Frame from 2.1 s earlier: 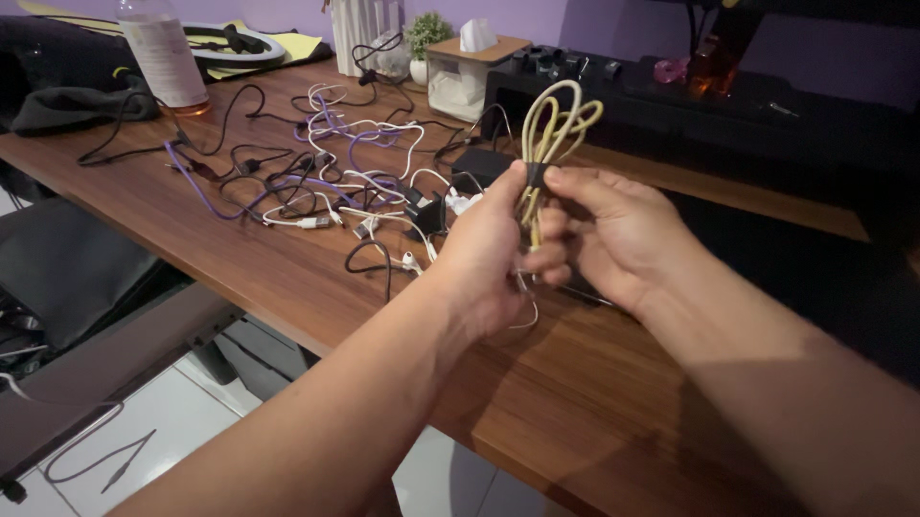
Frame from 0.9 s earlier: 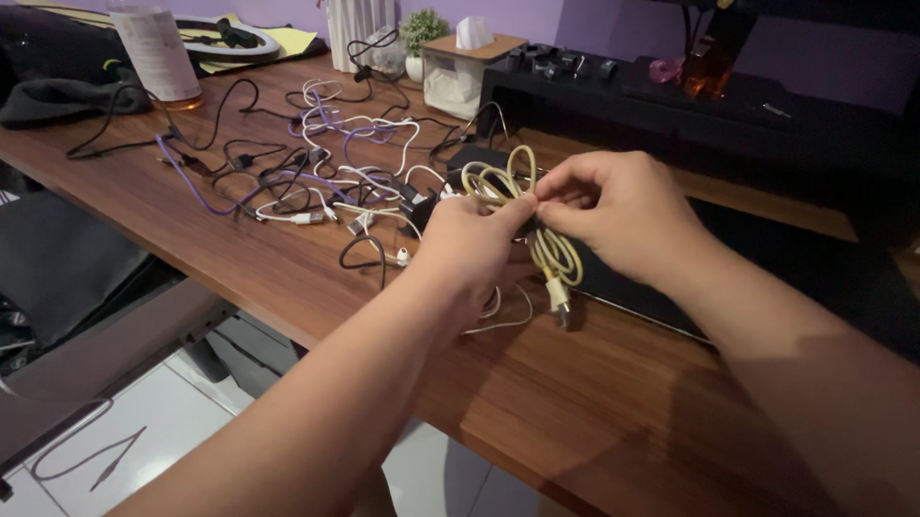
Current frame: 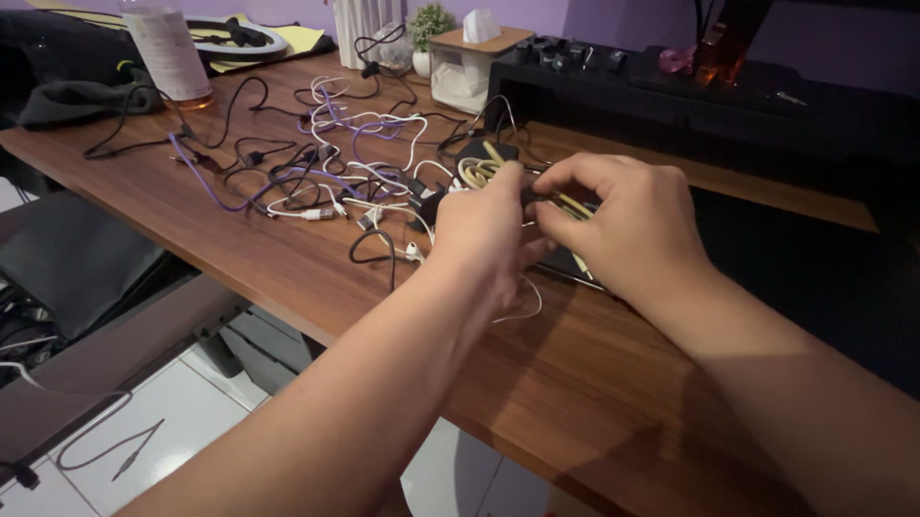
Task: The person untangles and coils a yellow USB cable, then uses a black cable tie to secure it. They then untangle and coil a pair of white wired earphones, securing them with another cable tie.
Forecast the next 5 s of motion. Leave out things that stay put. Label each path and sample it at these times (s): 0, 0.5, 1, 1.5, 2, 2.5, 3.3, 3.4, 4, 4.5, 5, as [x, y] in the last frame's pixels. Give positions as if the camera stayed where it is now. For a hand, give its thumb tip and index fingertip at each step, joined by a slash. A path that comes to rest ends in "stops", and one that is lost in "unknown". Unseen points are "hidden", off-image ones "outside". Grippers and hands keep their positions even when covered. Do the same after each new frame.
yellow USB cable: [517, 187] [511, 186] [513, 183] [534, 190] [520, 178] [522, 193] [546, 219] [546, 218] [398, 232] [622, 210] [641, 273]
black cable tie: [529, 194] [538, 187] [540, 200] [544, 200] [549, 200] [545, 199] [550, 219] [549, 218] [493, 212] [622, 193] [630, 209]
left hand: [521, 168]/[529, 189] [520, 177]/[539, 186] [532, 181]/[536, 185] [544, 186]/[544, 181] [540, 177]/[543, 180] [525, 170]/[542, 188] [542, 203]/[546, 207] [542, 197]/[547, 200] [503, 182]/[506, 170] [435, 170]/[440, 186] [406, 189]/[419, 193]
right hand: [540, 213]/[548, 183] [549, 209]/[565, 196] [552, 214]/[566, 205] [554, 223]/[572, 216] [557, 213]/[571, 209] [558, 197]/[574, 198] [560, 212]/[567, 207] [558, 208]/[566, 204] [520, 200]/[496, 213] [630, 190]/[627, 193] [575, 211]/[586, 200]

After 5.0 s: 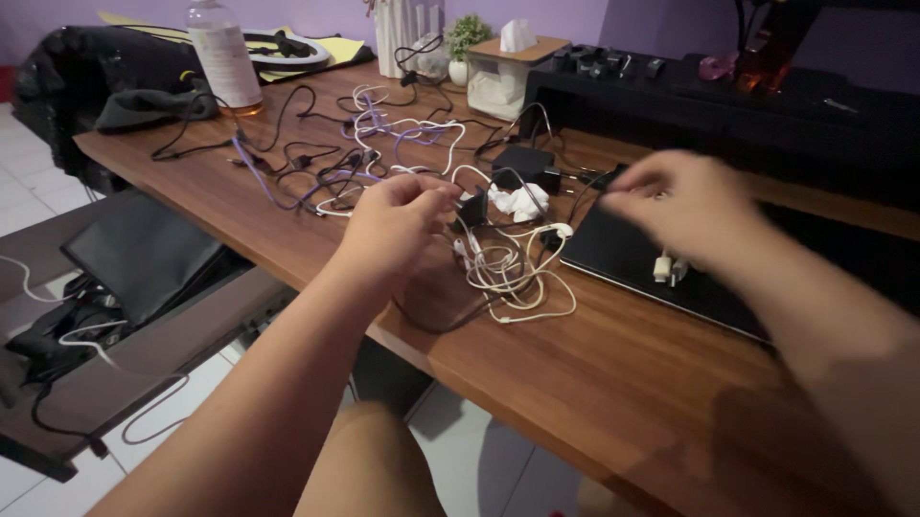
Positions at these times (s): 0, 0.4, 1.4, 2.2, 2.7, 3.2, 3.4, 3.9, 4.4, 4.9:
white wired earphones: [515, 270] [515, 270] [635, 164] [572, 202] [543, 168] [514, 206] [508, 224] [533, 218] [554, 116] [602, 127]
left hand: [447, 190]/[458, 193] [435, 203]/[446, 197] [563, 139]/[565, 163] [560, 80]/[583, 112] [423, 26]/[463, 40] [391, 141]/[366, 157] [400, 149]/[274, 149] [532, 137]/[522, 147] [406, 61]/[393, 68] [497, 153]/[485, 175]
right hand: [610, 213]/[622, 203] [502, 256]/[505, 257] [724, 111]/[720, 155] [571, 184]/[580, 140] [617, 160]/[616, 189] [580, 175]/[555, 201] [552, 173]/[547, 202] [551, 147]/[571, 190] [613, 88]/[630, 138] [689, 101]/[676, 119]

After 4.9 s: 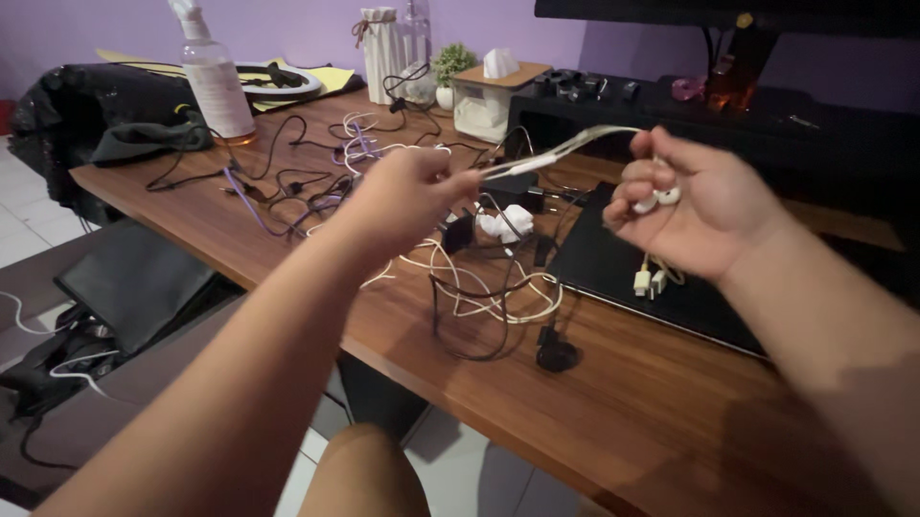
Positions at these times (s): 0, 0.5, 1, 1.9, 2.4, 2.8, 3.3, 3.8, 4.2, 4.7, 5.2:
white wired earphones: [575, 151] [598, 195] [626, 196] [602, 214] [608, 221] [712, 174] [650, 183] [629, 199] [634, 193] [679, 169] [640, 156]
black power cord with plug: [506, 316] [506, 316] [506, 316] [506, 316] [506, 316] [506, 316] [506, 316] [506, 316] [506, 316] [506, 316] [501, 290]
left hand: [478, 178]/[467, 199] [584, 168]/[567, 192] [569, 225]/[528, 227] [584, 147]/[604, 165] [614, 141]/[583, 165] [620, 224]/[594, 236] [579, 148]/[583, 182] [625, 152]/[637, 170] [613, 157]/[597, 175] [576, 249]/[553, 247] [563, 202]/[565, 165]
right hand: [655, 124]/[644, 141] [643, 125]/[585, 164] [652, 137]/[641, 144] [595, 173]/[577, 191] [591, 195]/[561, 205] [711, 153]/[701, 158] [649, 198]/[639, 215] [624, 185]/[618, 212] [634, 174]/[605, 188] [674, 140]/[662, 152] [635, 162]/[617, 184]

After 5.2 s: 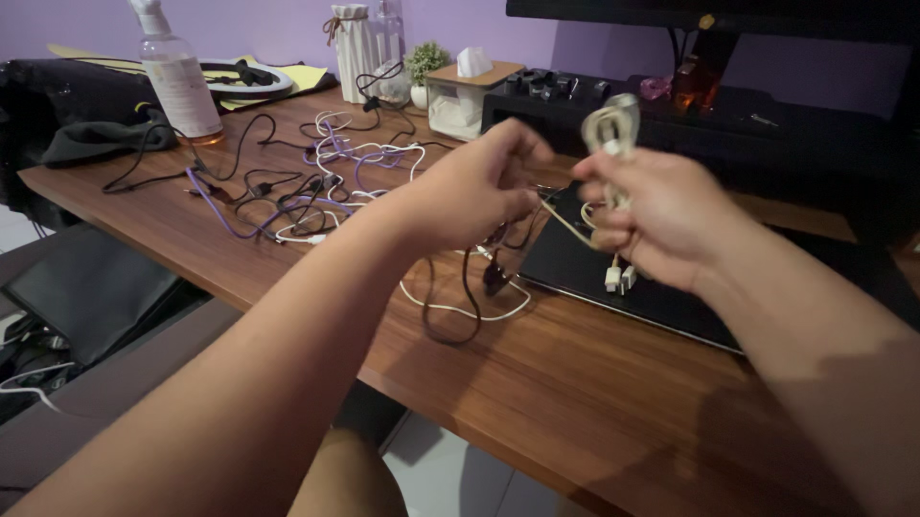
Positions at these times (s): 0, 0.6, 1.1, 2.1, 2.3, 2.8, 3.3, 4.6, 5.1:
white wired earphones: [609, 155] [609, 136] [598, 190] [596, 179] [590, 190] [689, 170] [594, 188] [687, 169] [627, 192]
black power cord with plug: [467, 290] [469, 303] [486, 301] stops
left hand: [534, 200]/[536, 164] [514, 223]/[523, 144] [568, 168]/[551, 175] [569, 146]/[535, 105] [571, 151]/[535, 124] [559, 234]/[549, 231] [547, 152]/[552, 143] [543, 191]/[556, 178] [589, 167]/[586, 165]
right hand: [605, 161]/[587, 182] [611, 147]/[593, 162] [602, 157]/[579, 178] [589, 142]/[569, 183] [560, 172]/[540, 188] [680, 126]/[659, 134] [573, 180]/[544, 196] [681, 135]/[681, 144] [621, 135]/[592, 172]

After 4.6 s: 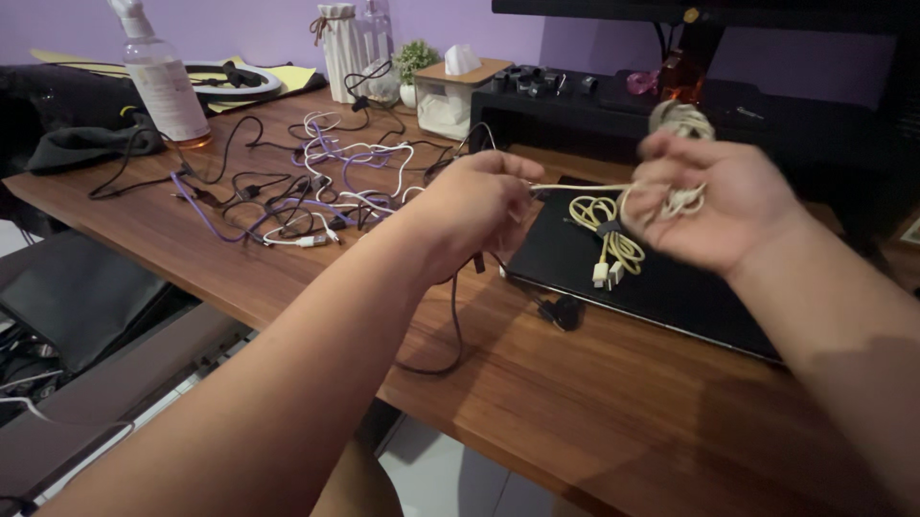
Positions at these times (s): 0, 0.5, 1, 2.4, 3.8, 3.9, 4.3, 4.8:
white wired earphones: [673, 165] [613, 189] [617, 182] [579, 199] [534, 193] [524, 192] [508, 178] [499, 168]
left hand: [529, 190]/[542, 176] [574, 165]/[571, 163] [552, 189]/[542, 197] [596, 180]/[571, 180] [508, 120]/[487, 39] [512, 120]/[484, 66] [509, 192]/[519, 209] [495, 191]/[500, 193]
right hand: [667, 131]/[667, 139] [605, 132]/[578, 170] [597, 182]/[568, 196] [561, 239]/[564, 263] [541, 170]/[537, 164] [524, 167]/[528, 165] [499, 165]/[498, 165] [546, 147]/[557, 100]

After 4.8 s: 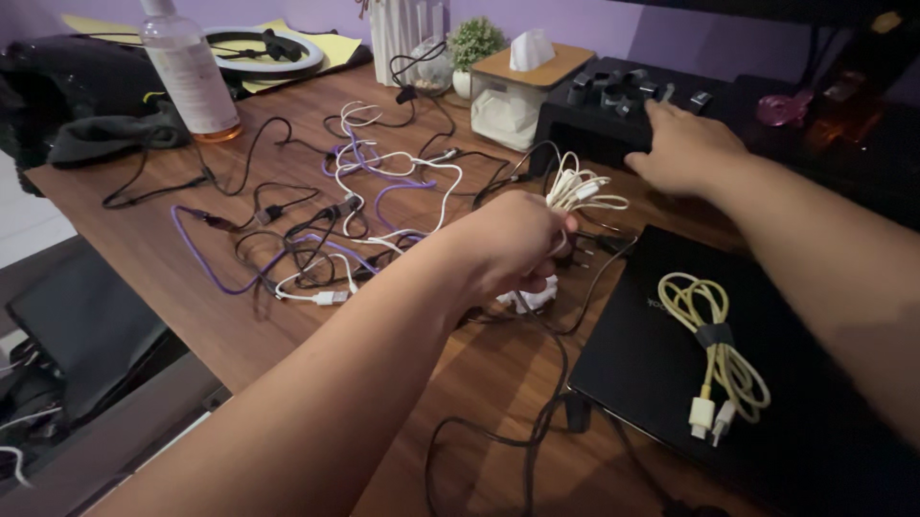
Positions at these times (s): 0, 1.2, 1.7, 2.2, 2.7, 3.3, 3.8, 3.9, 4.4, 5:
white wired earphones: [572, 198] [605, 213] [680, 219] [744, 221] [785, 296] [735, 273] [700, 279] [687, 280] [665, 286] [634, 300]
left hand: [563, 227]/[570, 230] [600, 228]/[606, 252] [654, 243]/[642, 253] [709, 240]/[685, 253] [761, 288]/[722, 365] [713, 280]/[686, 332] [684, 280]/[665, 325] [678, 274]/[661, 324] [666, 275]/[666, 272] [651, 266]/[653, 281]
right hand: [631, 161]/[654, 100] [634, 248]/[650, 233] [684, 271]/[667, 268] [738, 261]/[693, 244] [827, 311]/[732, 298] [770, 285]/[708, 263] [725, 280]/[684, 272] [704, 281]/[682, 268] [665, 304]/[685, 286] [654, 311]/[668, 300]

